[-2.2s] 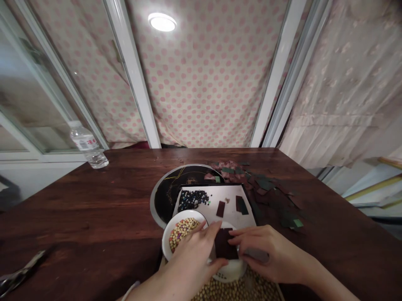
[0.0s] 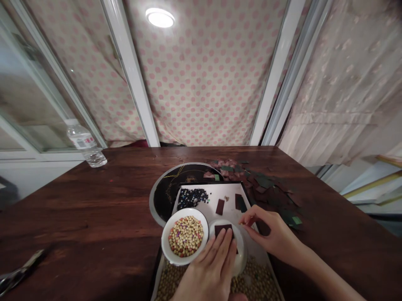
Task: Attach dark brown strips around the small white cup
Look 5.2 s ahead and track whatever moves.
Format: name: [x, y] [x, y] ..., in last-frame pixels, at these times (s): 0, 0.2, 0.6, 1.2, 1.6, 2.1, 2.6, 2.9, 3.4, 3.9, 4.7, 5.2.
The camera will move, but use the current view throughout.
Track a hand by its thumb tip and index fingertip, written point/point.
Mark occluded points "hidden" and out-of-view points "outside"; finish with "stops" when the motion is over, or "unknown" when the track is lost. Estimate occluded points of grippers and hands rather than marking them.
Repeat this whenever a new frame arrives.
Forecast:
dark brown rectangular strips: [224, 233] [232, 241] [223, 232] [223, 231] [219, 233] [219, 236] [219, 236] [219, 236] [218, 236] [221, 233] stops
left hand: [238, 290]/[239, 243] [236, 285]/[236, 235] [226, 267]/[241, 241] [225, 266]/[237, 244] [226, 263]/[236, 243] [231, 266]/[236, 244] [230, 266]/[237, 244] [232, 266]/[236, 243] [229, 266]/[236, 243] stops
right hand: [246, 227]/[243, 227] [246, 227]/[243, 226] [245, 228]/[242, 228] [244, 227]/[239, 225] [223, 226]/[221, 231] [220, 227]/[216, 236] [218, 227]/[218, 234] [219, 228]/[217, 234] [223, 227]/[218, 233] [226, 224]/[224, 232] [239, 221]/[239, 229] [236, 224]/[235, 233]

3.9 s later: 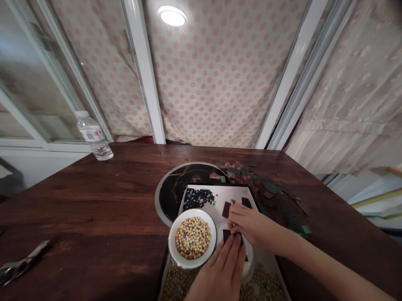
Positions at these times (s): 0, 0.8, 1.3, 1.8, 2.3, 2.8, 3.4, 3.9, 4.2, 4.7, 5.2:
right hand: [234, 227]/[233, 235] [249, 225]/[249, 233] [245, 228]/[245, 237] [238, 226]/[237, 234] [242, 228]/[241, 236] [240, 227]/[239, 236] [243, 229]/[242, 238] [238, 227]/[237, 236] [233, 226]/[232, 235] [229, 228]/[226, 236] [227, 233]/[226, 237]

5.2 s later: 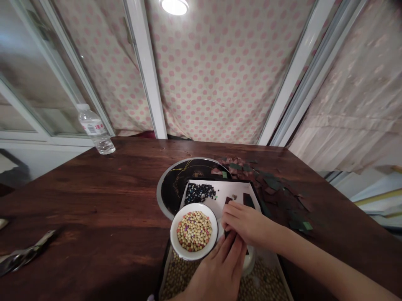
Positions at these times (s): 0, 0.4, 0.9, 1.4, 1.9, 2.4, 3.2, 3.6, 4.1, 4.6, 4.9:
dark brown rectangular strips: [228, 234] [232, 230] [231, 228] [228, 228] [229, 230] [239, 238] [237, 235] [236, 236] stops
left hand: [237, 267]/[247, 244] [239, 266]/[246, 243] [239, 260]/[245, 242] [234, 257]/[242, 241] [235, 259]/[241, 243] unknown
right hand: [228, 227]/[226, 231] [242, 216]/[241, 224] [259, 223]/[256, 228] [231, 219]/[220, 210] [252, 251]/[240, 220] [252, 254]/[241, 217] [254, 254]/[243, 215] [253, 256]/[242, 220] [250, 254]/[239, 234] [247, 255]/[234, 238] [250, 250]/[236, 234]

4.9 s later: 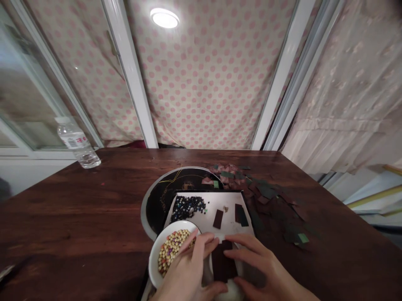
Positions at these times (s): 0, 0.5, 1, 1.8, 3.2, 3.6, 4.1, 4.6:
left hand: [212, 281]/[214, 240] [215, 283]/[217, 244] [213, 278]/[214, 238] [215, 279]/[218, 236] [212, 284]/[221, 235] [214, 286]/[219, 239] [218, 284]/[222, 240] [223, 289]/[224, 244]
right hand: [241, 278]/[225, 259] [243, 276]/[226, 262] [245, 277]/[238, 231] [243, 280]/[238, 233] [238, 280]/[237, 231] [241, 276]/[235, 233] outside outside

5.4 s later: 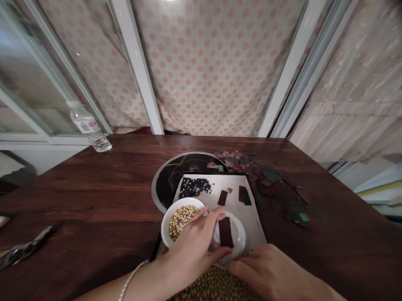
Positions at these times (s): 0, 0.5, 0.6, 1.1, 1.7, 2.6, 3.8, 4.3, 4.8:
left hand: [225, 248]/[228, 213] [223, 247]/[223, 202] [223, 247]/[222, 202] [224, 247]/[225, 205] [225, 250]/[226, 209] [225, 249]/[226, 210] [219, 248]/[225, 218] unknown
right hand: [240, 278]/[237, 282] [236, 225]/[232, 224] [232, 224]/[226, 223] [236, 224]/[231, 229] stops

